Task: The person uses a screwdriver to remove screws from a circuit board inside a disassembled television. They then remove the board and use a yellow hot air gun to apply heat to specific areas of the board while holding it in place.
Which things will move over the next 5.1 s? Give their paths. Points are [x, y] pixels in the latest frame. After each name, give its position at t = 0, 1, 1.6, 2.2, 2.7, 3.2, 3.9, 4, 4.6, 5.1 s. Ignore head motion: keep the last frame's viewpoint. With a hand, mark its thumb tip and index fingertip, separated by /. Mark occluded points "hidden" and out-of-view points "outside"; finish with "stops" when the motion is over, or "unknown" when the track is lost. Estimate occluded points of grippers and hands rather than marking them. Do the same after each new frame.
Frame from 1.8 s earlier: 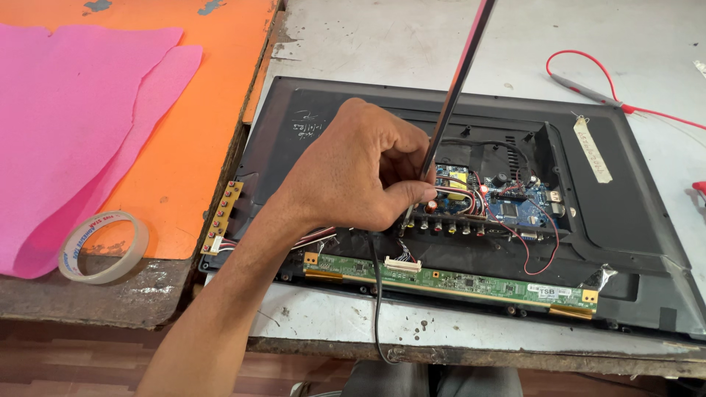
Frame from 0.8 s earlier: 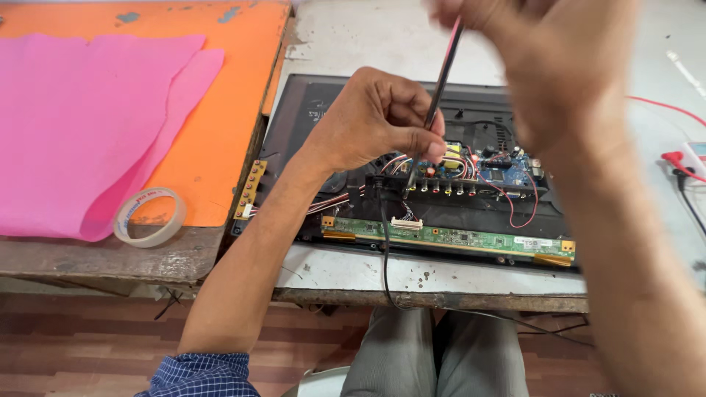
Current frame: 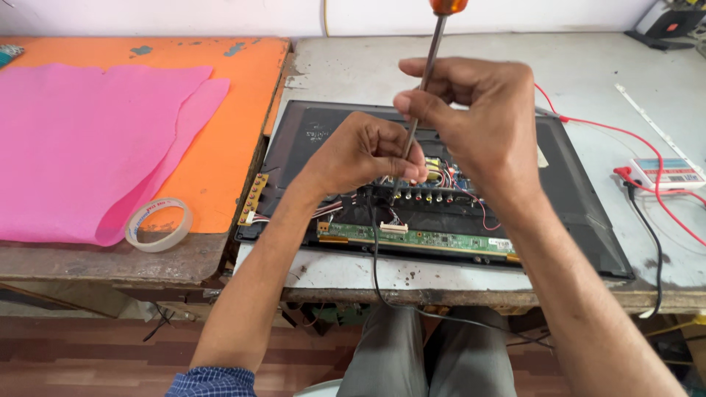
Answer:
long screwdriver with orange handle: [431, 61] [460, 75] [614, 99] [614, 85] [605, 80] [527, 84] [596, 87] [597, 83] [580, 82] [576, 82]
left hand: [419, 171]/[417, 165] [400, 214]/[390, 207] [394, 208]/[393, 211] [382, 219]/[386, 218] [394, 213]/[394, 213] [397, 210]/[392, 209] [398, 211]/[395, 212] [424, 207]/[417, 203] [486, 211]/[484, 199] [483, 208]/[481, 200]
right hand: [418, 92]/[422, 60] [445, 110]/[441, 65] [581, 121]/[585, 80] [580, 112]/[591, 65] [567, 113]/[578, 61] [501, 117]/[508, 63] [567, 116]/[583, 60] [573, 112]/[585, 55] [559, 109]/[568, 57] [551, 110]/[560, 63]

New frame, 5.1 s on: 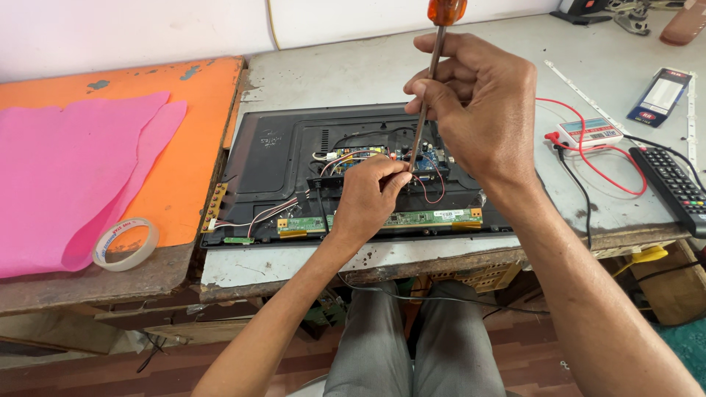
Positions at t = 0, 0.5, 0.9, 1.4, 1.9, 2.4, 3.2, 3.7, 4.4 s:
long screwdriver with orange handle: [437, 55] [436, 56] [428, 59] [431, 59] [430, 55] [433, 59] [448, 62] [614, 57] [684, 137]
left hand: [410, 177]/[409, 170] [411, 176]/[408, 168] [411, 177]/[410, 168] [417, 176]/[410, 172] [407, 184]/[402, 177] [410, 190]/[401, 198] [410, 187]/[403, 197] [444, 192]/[444, 193] [555, 213]/[563, 207]
right hand: [426, 81]/[422, 42] [424, 78]/[422, 39] [412, 79]/[418, 47] [410, 42]/[406, 35] [414, 38]/[415, 27] [426, 44]/[430, 30] [447, 45]/[449, 18] outside [663, 123]/[662, 128]

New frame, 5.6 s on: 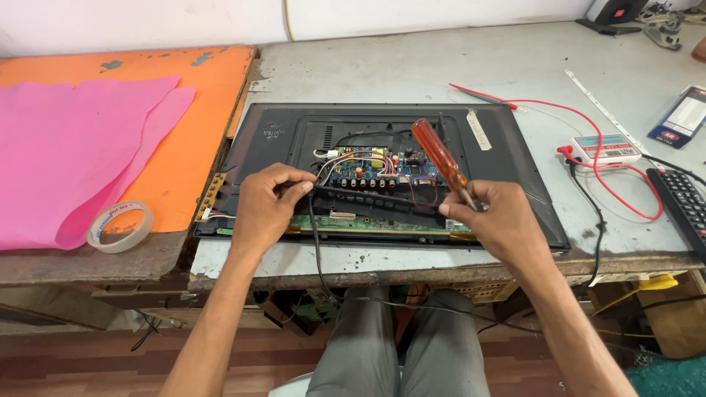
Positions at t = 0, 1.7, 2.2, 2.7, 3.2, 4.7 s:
long screwdriver with orange handle: [463, 193] hidden hidden [402, 24] [332, 39] [330, 53]
black plastic port cover strip: [373, 202] [314, 230] [317, 239] stops
left hand: [311, 184]/[314, 177] [301, 169]/[305, 159] [313, 132]/[320, 117] [326, 147]/[335, 142] [345, 108]/[340, 99] [342, 109]/[344, 111]

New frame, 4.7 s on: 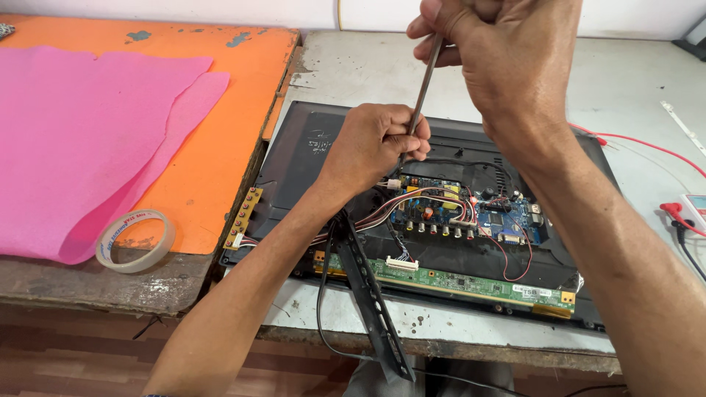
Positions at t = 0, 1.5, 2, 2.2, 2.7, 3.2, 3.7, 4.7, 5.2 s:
long screwdriver with orange handle: [429, 72] [435, 64] [432, 60] [438, 60] [474, 52] outside outside [634, 92] [606, 95]
left hand: [421, 139]/[422, 142] [435, 135]/[439, 122] [401, 165]/[415, 157] [391, 172]/[399, 164] [389, 170]/[390, 166] [586, 241]/[563, 223] outside [564, 173]/[560, 172] [559, 169]/[559, 170]
right hand: outside/[429, 5] [434, 17]/outside [434, 25]/outside [449, 35]/outside [498, 15]/outside outside outside [674, 64]/[675, 38] [634, 67]/[644, 38]

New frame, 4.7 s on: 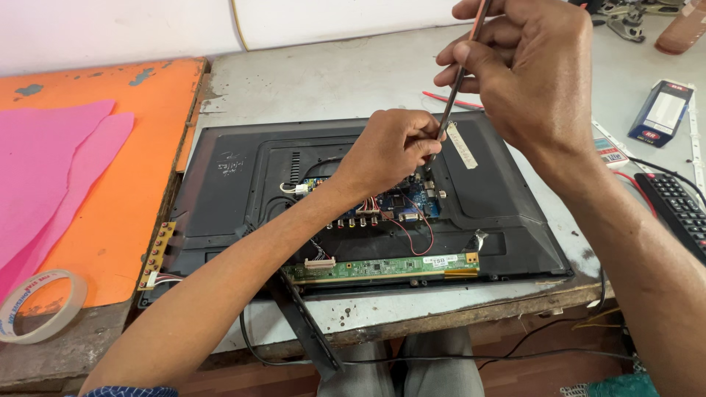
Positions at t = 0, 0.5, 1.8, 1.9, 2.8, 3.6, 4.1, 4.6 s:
long screwdriver with orange handle: [461, 68] [443, 76] [444, 84] [443, 83] [449, 85] [458, 78] [508, 62] [639, 101]
left hand: [440, 147]/[438, 146] [436, 144]/[437, 145] [448, 130]/[440, 126] [449, 133]/[446, 127] [453, 138]/[439, 134] [415, 151]/[426, 139] [410, 157]/[420, 156] [403, 173]/[418, 172]
right hand: [468, 41]/[461, 20] [443, 48]/[441, 23] [431, 43]/[438, 30] [426, 43]/[427, 31] [447, 49]/[443, 35] [458, 34]/[451, 19] outside/[510, 1] [647, 43]/[651, 68]

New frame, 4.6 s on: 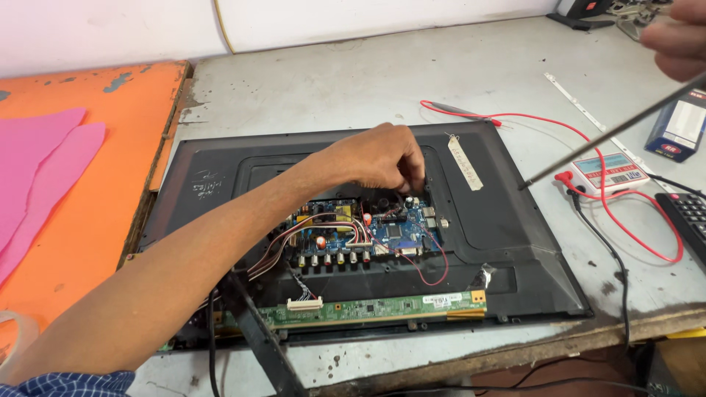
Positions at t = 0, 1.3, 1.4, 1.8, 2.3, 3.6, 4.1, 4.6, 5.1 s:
long screwdriver with orange handle: [651, 110] [698, 203] outside outside [656, 189] [675, 207] stops
blue main circuit board: [362, 228] [362, 228] [362, 228] [362, 228] [362, 228] [368, 230] [359, 225] [365, 212] [352, 206]
left hand: [402, 190]/[418, 189] [439, 154]/[443, 152] [486, 169]/[489, 168] [578, 235]/[582, 236] [431, 178]/[450, 138] [311, 267]/[308, 183] [304, 254]/[303, 187] [329, 242]/[330, 185] [293, 225]/[302, 184]
right hand: [658, 49]/[662, 75] [691, 109]/[686, 118] outside outside [663, 203]/[663, 189] [426, 262]/[377, 167] [433, 254]/[375, 161] [401, 228]/[351, 134] [437, 216]/[391, 150]

